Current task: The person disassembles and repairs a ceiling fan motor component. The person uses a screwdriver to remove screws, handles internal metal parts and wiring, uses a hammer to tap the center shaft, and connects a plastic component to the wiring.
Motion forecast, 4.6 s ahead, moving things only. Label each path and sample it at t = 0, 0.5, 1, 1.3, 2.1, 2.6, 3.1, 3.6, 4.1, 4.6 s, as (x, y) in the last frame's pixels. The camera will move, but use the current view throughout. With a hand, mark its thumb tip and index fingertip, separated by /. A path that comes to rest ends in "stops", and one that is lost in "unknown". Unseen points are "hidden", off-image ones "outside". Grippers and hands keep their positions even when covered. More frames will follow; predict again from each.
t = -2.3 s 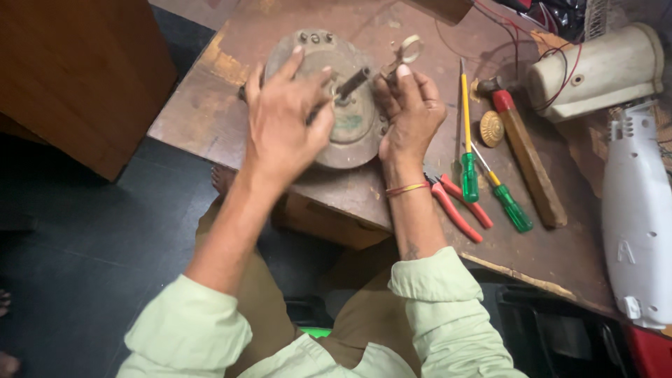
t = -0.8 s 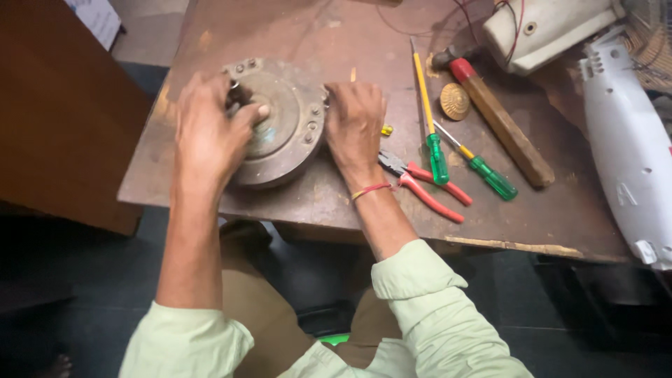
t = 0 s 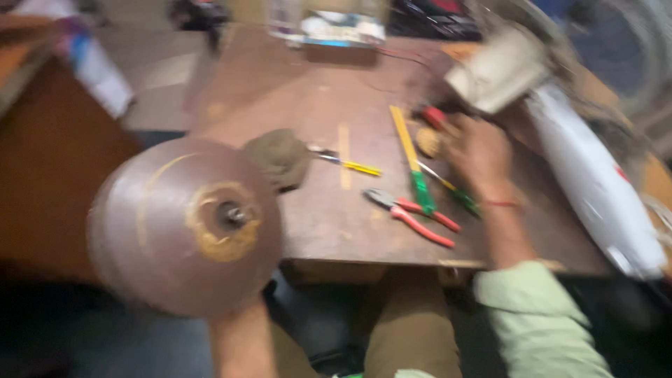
round ceiling fan motor: (189, 226) (161, 253) (154, 281) (164, 276) (163, 292) (149, 290) (155, 278) (155, 290) (162, 277) (214, 240)
hammer with red-banded wooden handle: (454, 134) (474, 140) (300, 285) (297, 299) (275, 314) (285, 295) (307, 290) (282, 287) (431, 139) (465, 145)
left hand: (213, 206)/(220, 197) (168, 235)/(178, 224) (170, 254)/(184, 242) (181, 251)/(195, 239) (176, 255)/(192, 241) (163, 257)/(181, 241) (157, 259)/(175, 240) (154, 258)/(171, 238) (127, 310)/(141, 291) (173, 277)/(192, 257)
right hand: (441, 135)/(445, 123) (481, 155)/(485, 132) (306, 326)/(302, 262) (295, 346)/(294, 289) (284, 351)/(277, 300) (293, 334)/(289, 277) (289, 333)/(291, 273) (298, 318)/(294, 262) (438, 168)/(442, 132) (452, 146)/(450, 125)

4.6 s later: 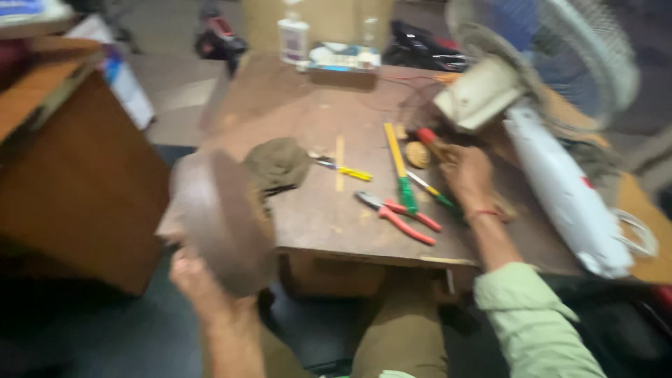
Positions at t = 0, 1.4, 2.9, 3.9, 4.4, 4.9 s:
round ceiling fan motor: (223, 220) (283, 202) (288, 204) (288, 213) (294, 206) (288, 205)
hammer with red-banded wooden handle: (454, 166) (449, 180) stops
left hand: (183, 247)/(202, 232) (264, 201)/(265, 195) (321, 228)/(299, 200) (269, 222)/(273, 214) (295, 204)/(289, 204) (287, 213)/(283, 207)
right hand: (443, 166)/(442, 147) (326, 203)/(324, 181) (345, 199)/(338, 188) (341, 207)/(337, 195) (349, 201)/(343, 190) (349, 157)/(349, 149)

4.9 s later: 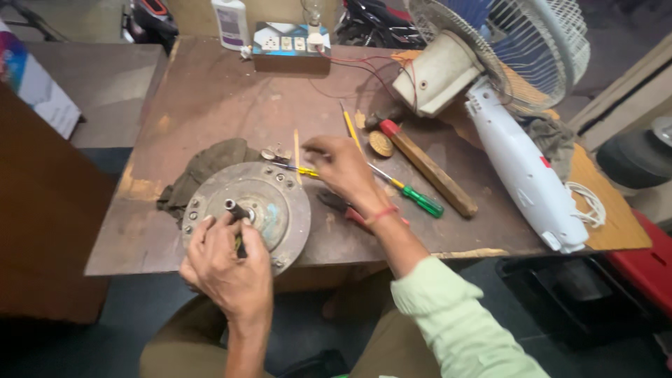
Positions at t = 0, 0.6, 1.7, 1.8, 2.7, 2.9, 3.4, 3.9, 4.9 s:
beige plastic terminal block with ring: (275, 155) (291, 138) (249, 223) (247, 225) (239, 217) (235, 219) (237, 221) (250, 214) (247, 225)
left hand: (247, 228)/(241, 222) (249, 220)/(243, 214) (241, 244)/(236, 232) (239, 244)/(234, 231) (228, 235)/(224, 227) (228, 238)/(223, 203) (246, 233)/(238, 201) (251, 229)/(245, 200) (236, 220)/(241, 200)
right hand: (310, 154)/(309, 143) (301, 146)/(298, 136) (272, 224)/(267, 208) (269, 225)/(268, 207) (262, 227)/(261, 200) (261, 227)/(257, 202) (263, 218)/(250, 196) (269, 215)/(267, 197) (278, 215)/(259, 205)

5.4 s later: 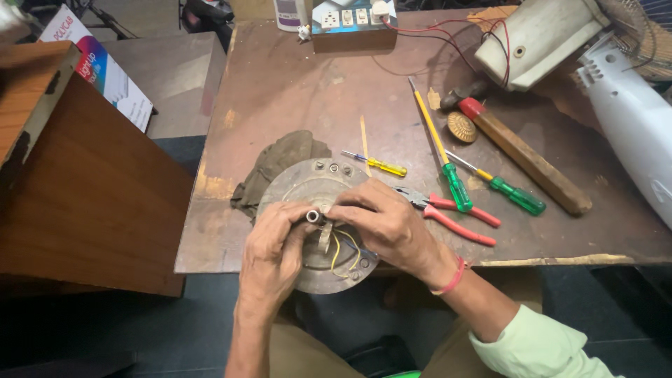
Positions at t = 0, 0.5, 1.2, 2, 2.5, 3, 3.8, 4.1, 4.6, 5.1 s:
beige plastic terminal block with ring: (326, 231) (325, 219) (326, 220) (332, 217) (331, 220) (326, 224) (322, 229) stops
small yellow tester screwdriver: (378, 165) (378, 165) (378, 165) (378, 165) (378, 165) (379, 169) (382, 225) (383, 226) (371, 225) (368, 225)
left hand: (310, 225)/(311, 211) (310, 222)/(307, 206) (314, 226)/(312, 209) (341, 246)/(321, 207) (339, 245)/(321, 209) (328, 249)/(313, 212) (323, 253)/(304, 219) stops
right hand: (351, 222)/(332, 208) (344, 221)/(338, 210) (342, 219)/(340, 209) (354, 227)/(341, 213) (361, 228)/(344, 212) (415, 178)/(407, 166) (423, 236)/(406, 219) (412, 238)/(399, 217) (401, 232)/(388, 213) (389, 230)/(385, 213)

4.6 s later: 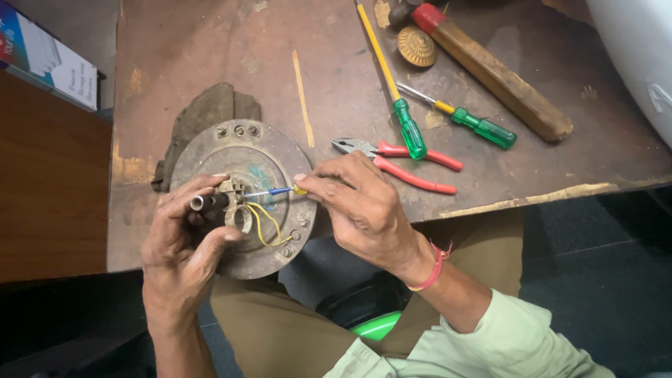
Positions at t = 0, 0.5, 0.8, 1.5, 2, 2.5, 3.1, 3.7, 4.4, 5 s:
round ceiling fan motor: (244, 198) (243, 199) (244, 200) (244, 199) (238, 200) (232, 203) stops
small yellow tester screwdriver: (294, 190) (291, 190) (293, 189) (290, 191) (292, 182) (292, 176) (296, 180) (305, 181) (302, 178) (296, 180)
left hand: (243, 228)/(209, 195) (244, 230)/(210, 196) (245, 230)/(212, 195) (247, 228)/(212, 190) (247, 225)/(211, 181) (251, 228)/(214, 180) (255, 233)/(209, 183) (254, 233)/(212, 181) (257, 230)/(213, 180) (256, 225)/(208, 180)
right hand: (328, 194)/(301, 177) (314, 194)/(298, 178) (315, 194)/(299, 177) (320, 196)/(300, 181) (312, 190)/(311, 180) (305, 184)/(299, 168) (309, 187)/(295, 166) (314, 190)/(306, 171) (316, 183)/(304, 168) (315, 189)/(294, 169)

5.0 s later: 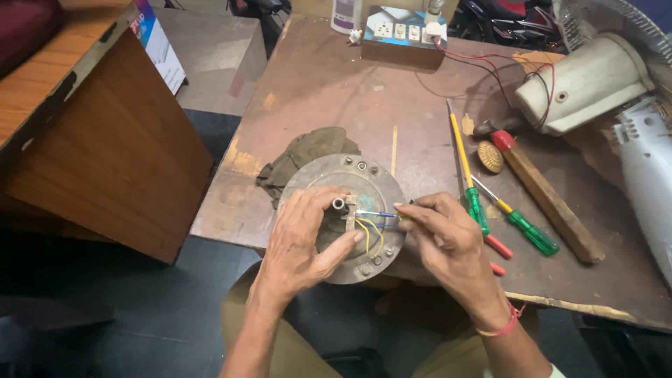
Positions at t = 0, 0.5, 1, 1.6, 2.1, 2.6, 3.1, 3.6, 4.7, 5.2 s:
beige plastic terminal block with ring: (351, 214) (342, 223) (326, 223) (300, 236) (292, 240) (286, 203) (288, 182) (289, 178) hidden hidden
small yellow tester screwdriver: (398, 215) (411, 232) (416, 186) (430, 197) stops
left hand: (358, 239)/(342, 191) (353, 234)/(342, 189) (335, 237)/(326, 193) (291, 244)/(290, 238) (281, 250)/(279, 241) (283, 212)/(280, 206) (284, 185)/(283, 184) (286, 181)/(285, 180) unknown
right hand: (409, 227)/(403, 206) (426, 239)/(412, 220) (427, 195)/(421, 179) (363, 226)/(366, 216) (362, 234)/(365, 228) (340, 230)/(350, 216) (346, 208)/(352, 198) (342, 219)/(348, 212) outside outside

